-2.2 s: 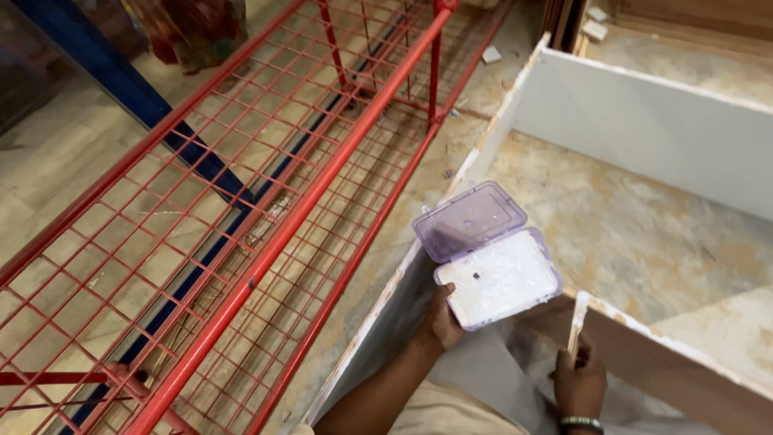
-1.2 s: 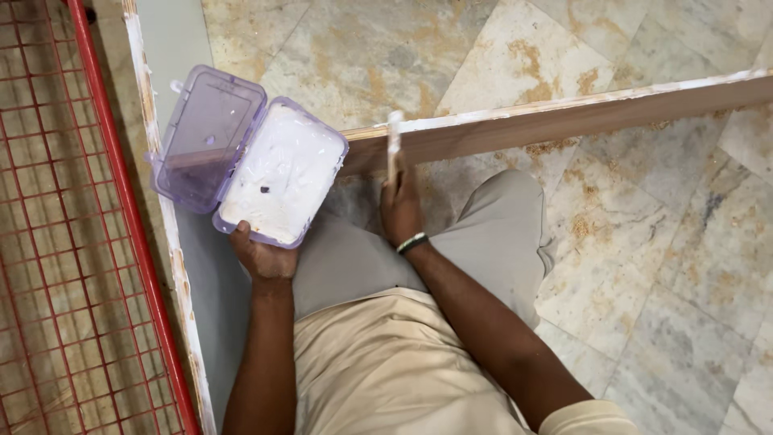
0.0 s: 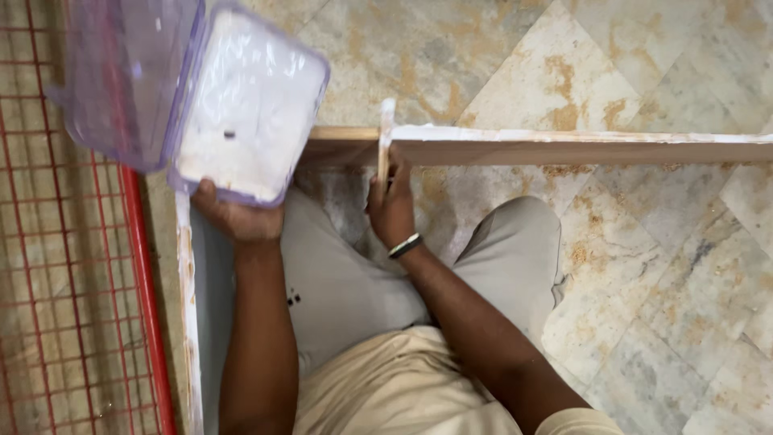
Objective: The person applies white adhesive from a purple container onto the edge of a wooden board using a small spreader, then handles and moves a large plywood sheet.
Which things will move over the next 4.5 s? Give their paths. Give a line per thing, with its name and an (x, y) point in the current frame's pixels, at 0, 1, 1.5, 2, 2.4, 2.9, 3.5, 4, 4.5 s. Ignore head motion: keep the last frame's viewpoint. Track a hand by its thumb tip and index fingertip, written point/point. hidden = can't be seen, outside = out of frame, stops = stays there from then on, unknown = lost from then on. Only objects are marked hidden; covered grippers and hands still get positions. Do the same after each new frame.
purple plastic adhesive container with hinged lid: (217, 97) (621, 241) (314, 120) (180, 160) (183, 150) (174, 146) (156, 165) (112, 186) (76, 225)
small wooden spreader stick: (384, 143) hidden hidden (392, 167) (365, 134) (368, 139) (344, 148) (309, 170) (225, 134)
left hand: (207, 180)/(200, 120) (569, 269)/(589, 252) (296, 204)/(300, 170) (170, 247)/(163, 185) (175, 237)/(167, 174) (171, 236)/(165, 177) (153, 249)/(151, 192) (126, 282)/(116, 218) (98, 323)/(77, 262)
right hand: (376, 176)/(391, 149) (526, 183)/(558, 173) (453, 208)/(460, 187) (387, 209)/(393, 184) (358, 180)/(364, 160) (369, 178)/(376, 159) (343, 185)/(350, 163) (314, 209)/(312, 185) (244, 174)/(247, 148)

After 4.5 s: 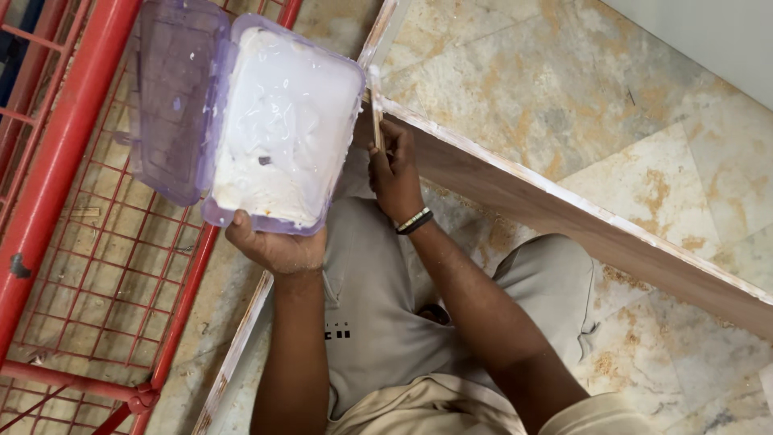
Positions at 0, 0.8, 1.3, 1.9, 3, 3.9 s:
purple plastic adhesive container with hinged lid: (260, 123) (266, 117) (270, 120) (270, 116) (295, 103) (483, 130)
small wooden spreader stick: (377, 106) (381, 130) (399, 121) (411, 142) (496, 183) (639, 240)
left hand: (241, 214)/(232, 154) (247, 209)/(244, 148) (251, 212)/(245, 151) (250, 209)/(246, 150) (273, 185)/(265, 126) (437, 178)/(448, 136)
right hand: (375, 146)/(386, 127) (398, 168)/(391, 144) (405, 166)/(409, 141) (430, 163)/(431, 144) (501, 219)/(508, 197) (613, 273)/(628, 258)

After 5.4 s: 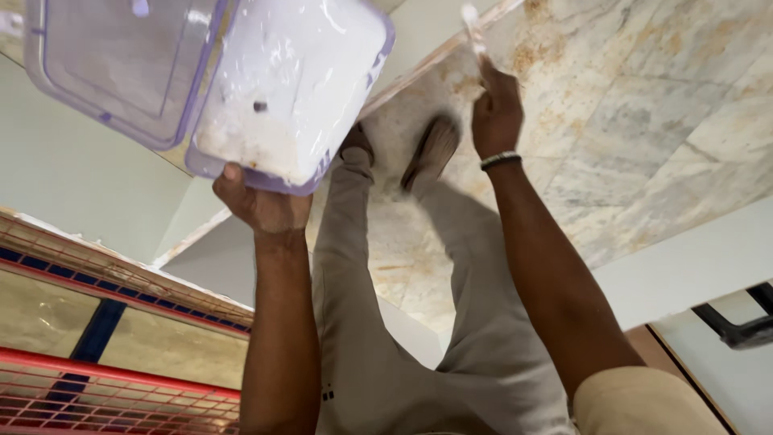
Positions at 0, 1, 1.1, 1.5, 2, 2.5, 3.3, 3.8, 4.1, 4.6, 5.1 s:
purple plastic adhesive container with hinged lid: (254, 82) outside outside outside outside (635, 211) outside outside outside outside hidden
small wooden spreader stick: (476, 39) outside outside outside outside hidden hidden outside hidden hidden hidden
left hand: (232, 168)/(242, 102) (513, 40)/outside (527, 29)/outside outside (532, 46)/outside (498, 235)/(521, 185) outside outside outside unknown
right hand: (476, 97)/(473, 68) outside outside outside (688, 8)/outside outside outside outside outside unknown

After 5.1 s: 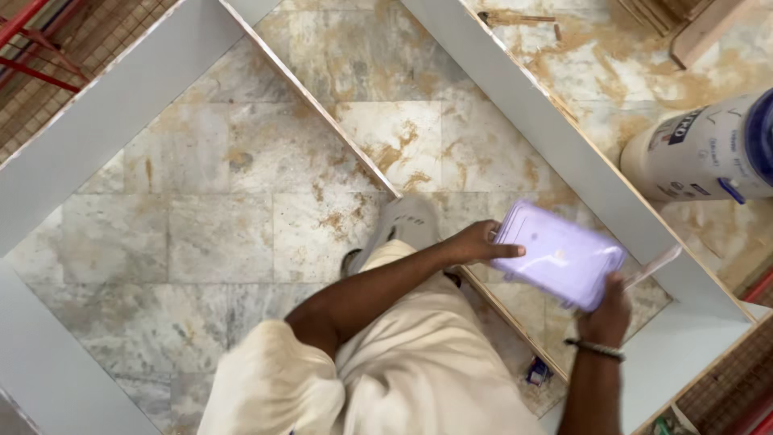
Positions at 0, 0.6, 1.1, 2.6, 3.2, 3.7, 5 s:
purple plastic adhesive container with hinged lid: (559, 255) (613, 251) (683, 234) outside stops
small wooden spreader stick: (651, 267) outside outside outside outside outside hidden
left hand: (519, 255)/(511, 244) (617, 215)/(597, 223) (707, 180)/(683, 182) (641, 86)/(620, 84) outside/(611, 0) outside outside
right hand: (622, 275)/(601, 269) (675, 302)/(667, 303) (726, 269)/(715, 275) outside outside outside outside

